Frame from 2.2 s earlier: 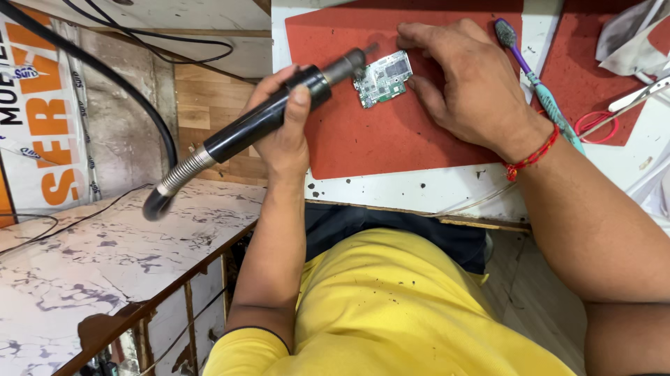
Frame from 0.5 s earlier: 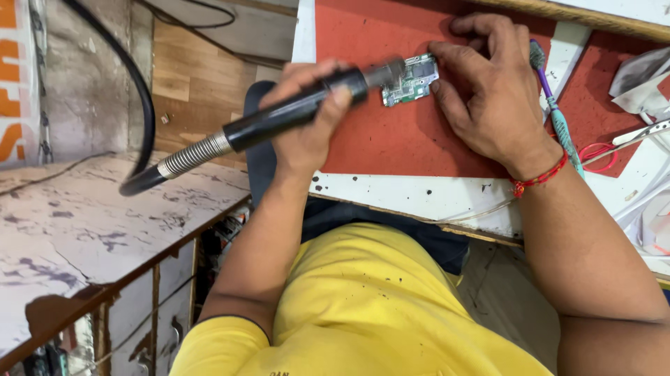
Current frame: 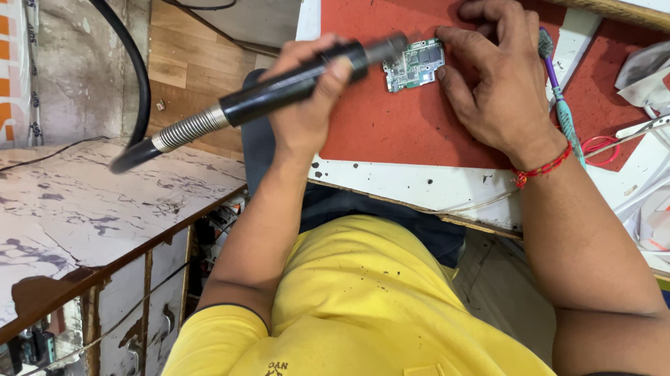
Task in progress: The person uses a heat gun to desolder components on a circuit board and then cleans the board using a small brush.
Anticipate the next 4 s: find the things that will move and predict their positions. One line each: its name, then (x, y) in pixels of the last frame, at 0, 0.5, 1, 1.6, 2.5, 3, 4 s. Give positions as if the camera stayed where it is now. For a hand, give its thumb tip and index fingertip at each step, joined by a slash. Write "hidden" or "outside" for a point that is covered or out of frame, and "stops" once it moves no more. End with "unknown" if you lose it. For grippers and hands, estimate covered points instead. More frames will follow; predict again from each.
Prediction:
black heat gun with metal nozzle: (293, 86) (295, 86) (297, 88) (313, 105) (312, 102) (319, 109) (314, 102)
left hand: (345, 70)/(333, 44) (349, 66)/(336, 38) (347, 70)/(336, 44) (366, 95)/(361, 59) (374, 96)/(360, 64) (380, 107)/(365, 72) (369, 90)/(353, 62)

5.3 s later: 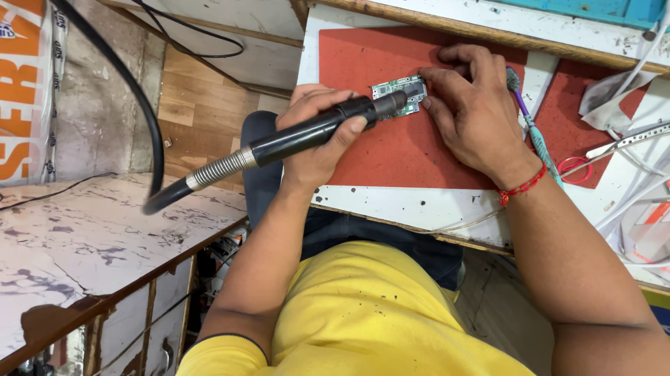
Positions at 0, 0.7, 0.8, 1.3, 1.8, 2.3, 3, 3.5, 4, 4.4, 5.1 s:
black heat gun with metal nozzle: (312, 133) (307, 129) (292, 115) (306, 121) (302, 120) (298, 119) (289, 111) (292, 115) (308, 125) (292, 110) (294, 116)
left hand: (367, 120)/(353, 92) (356, 119)/(346, 96) (329, 95)/(323, 76) (348, 99)/(337, 85) (343, 104)/(338, 91) (342, 100)/(334, 87) (340, 97)/(329, 77) (342, 97)/(334, 77) (354, 108)/(340, 84) (348, 99)/(335, 80) (348, 109)/(333, 82)

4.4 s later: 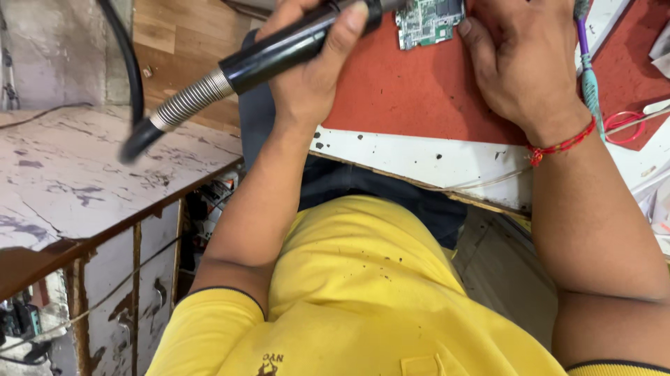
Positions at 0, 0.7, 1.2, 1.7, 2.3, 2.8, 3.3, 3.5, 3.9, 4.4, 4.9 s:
black heat gun with metal nozzle: (298, 44) (301, 52) (314, 61) (323, 71) (308, 51) (321, 71) (316, 60) (313, 47) (315, 53) (312, 47) (323, 64)
left hand: (371, 32)/(354, 6) (370, 45)/(352, 8) (379, 50)/(364, 14) (384, 48)/(364, 12) (379, 46)/(360, 10) (381, 54)/(361, 14) (382, 45)/(362, 11) (380, 38)/(359, 3) (382, 46)/(364, 8) (378, 38)/(362, 4) (386, 46)/(369, 13)
right hand: (477, 39)/(475, 14) (468, 36)/outside (470, 35)/outside (474, 38)/(469, 1) (474, 37)/(470, 3) (473, 41)/(466, 4) (480, 37)/(473, 2) (475, 33)/(483, 18) (482, 36)/(483, 10) (483, 35)/outside (480, 33)/outside

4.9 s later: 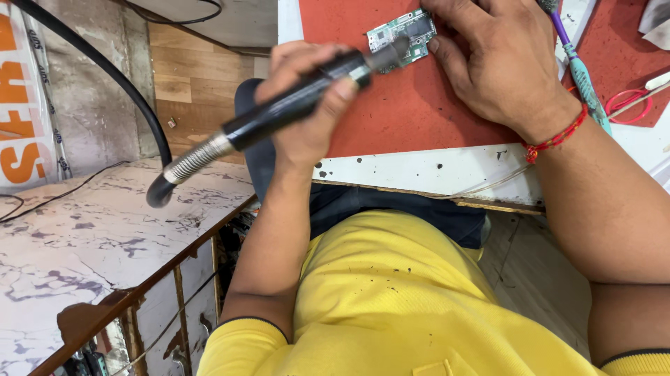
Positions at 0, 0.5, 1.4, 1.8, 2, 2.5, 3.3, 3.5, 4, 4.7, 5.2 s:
black heat gun with metal nozzle: (296, 101) (303, 106) (295, 97) (290, 97) (285, 94) (292, 97) (277, 93) (288, 102) (289, 94) (281, 92) (271, 91)
left hand: (348, 76)/(332, 47) (351, 82)/(330, 50) (346, 78)/(333, 50) (343, 72)/(327, 46) (340, 73)/(325, 47) (343, 74)/(329, 49) (337, 75)/(319, 46) (339, 78)/(319, 51) (345, 73)/(326, 50) (335, 71)/(324, 53) (333, 74)/(329, 67)
right hand: (443, 43)/(434, 8) (443, 40)/(432, 7) (440, 44)/(433, 8) (439, 45)/(432, 9) (437, 44)/(428, 10) (432, 44)/(431, 10) (431, 42)/(420, 12) (431, 42)/(418, 13) (434, 42)/(419, 13) (440, 42)/(430, 20) (444, 41)/(443, 30)

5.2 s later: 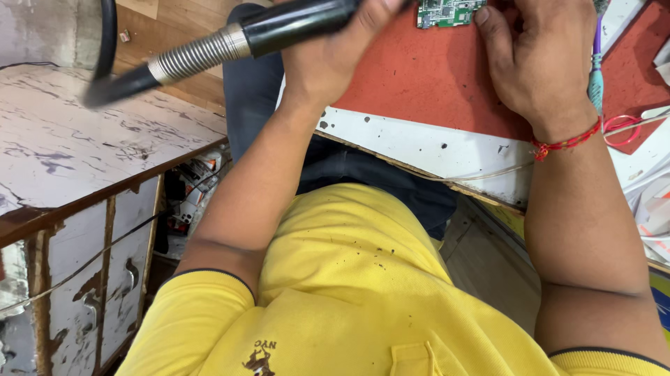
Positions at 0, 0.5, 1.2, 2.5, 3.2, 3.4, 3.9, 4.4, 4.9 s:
black heat gun with metal nozzle: (319, 17) (326, 11) (324, 18) (338, 37) (330, 27) (343, 36) (341, 34) (343, 30) (346, 28)
left hand: (402, 16)/(389, 11) (404, 9)/(388, 14) (403, 12)/outside (407, 26)/outside (398, 14)/outside (416, 30)/outside (406, 18)/outside (413, 13)/outside (420, 20)/outside
right hand: (498, 26)/(503, 13) (497, 24)/(503, 12) (489, 26)/outside (487, 24)/outside (483, 24)/outside outside outside (649, 182)/(657, 184) (511, 20)/outside

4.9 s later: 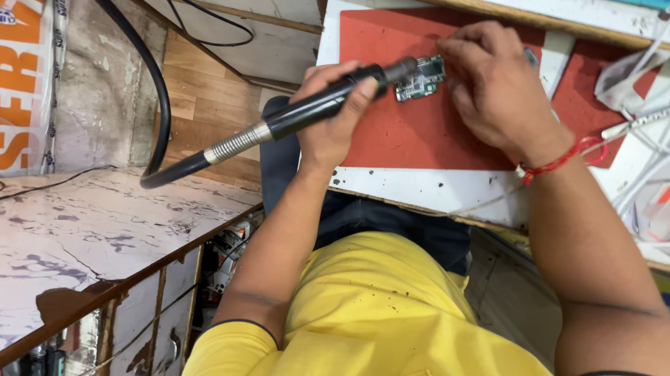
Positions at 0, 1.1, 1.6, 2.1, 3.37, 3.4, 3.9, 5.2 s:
black heat gun with metal nozzle: (326, 103) (332, 111) (329, 116) (335, 111) (320, 101) (317, 99) (313, 108) (309, 107)
left hand: (377, 90)/(362, 68) (378, 96)/(360, 71) (375, 99)/(359, 77) (384, 97)/(367, 78) (364, 83)/(354, 70) (361, 79)/(351, 68) (355, 84)/(346, 71) (358, 100)/(343, 74)
right hand: (452, 77)/(443, 49) (445, 79)/(440, 50) (440, 83)/(438, 55) (442, 82)/(439, 53) (433, 84)/(428, 58) (433, 84)/(427, 59) (438, 84)/(432, 58) (444, 85)/(441, 64)

